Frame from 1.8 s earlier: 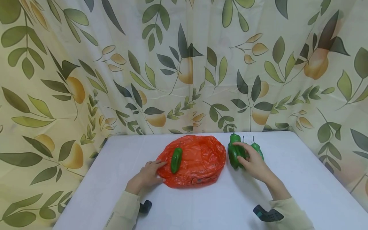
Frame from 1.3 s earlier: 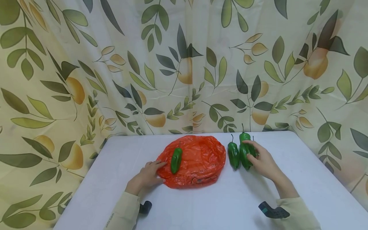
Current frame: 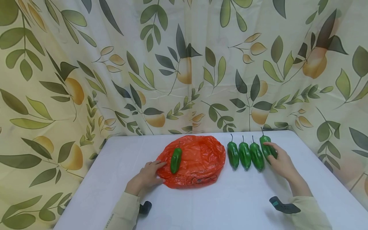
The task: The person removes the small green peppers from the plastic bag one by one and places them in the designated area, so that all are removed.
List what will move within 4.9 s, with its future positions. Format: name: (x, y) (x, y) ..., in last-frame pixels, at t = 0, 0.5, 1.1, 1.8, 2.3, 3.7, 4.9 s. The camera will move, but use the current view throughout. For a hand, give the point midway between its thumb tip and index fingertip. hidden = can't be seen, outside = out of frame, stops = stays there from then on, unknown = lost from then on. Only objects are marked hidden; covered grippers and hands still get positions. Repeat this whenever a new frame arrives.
small green pepper: (268, 148) (269, 153) (269, 155) stops
right hand: (273, 149) (275, 152) (274, 155) (273, 154) (276, 150) (219, 152) (178, 165)

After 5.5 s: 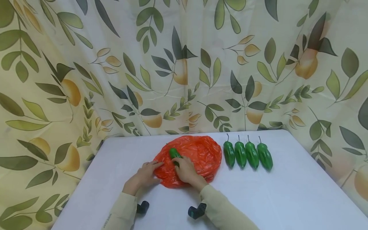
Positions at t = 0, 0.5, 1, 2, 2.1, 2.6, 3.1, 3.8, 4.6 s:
small green pepper: (177, 157) (182, 155) (196, 156) (219, 148) (223, 146) (238, 144) (251, 142) (266, 144) (278, 148)
right hand: (179, 163) (186, 160) (199, 160) (225, 151) (228, 149) (241, 146) (254, 144) (270, 144) (283, 148)

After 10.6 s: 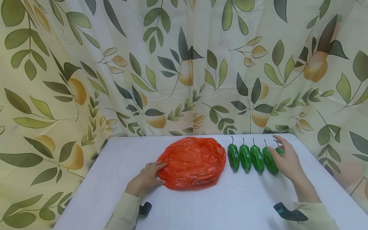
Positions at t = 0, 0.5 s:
right hand: (277, 139) (267, 139)

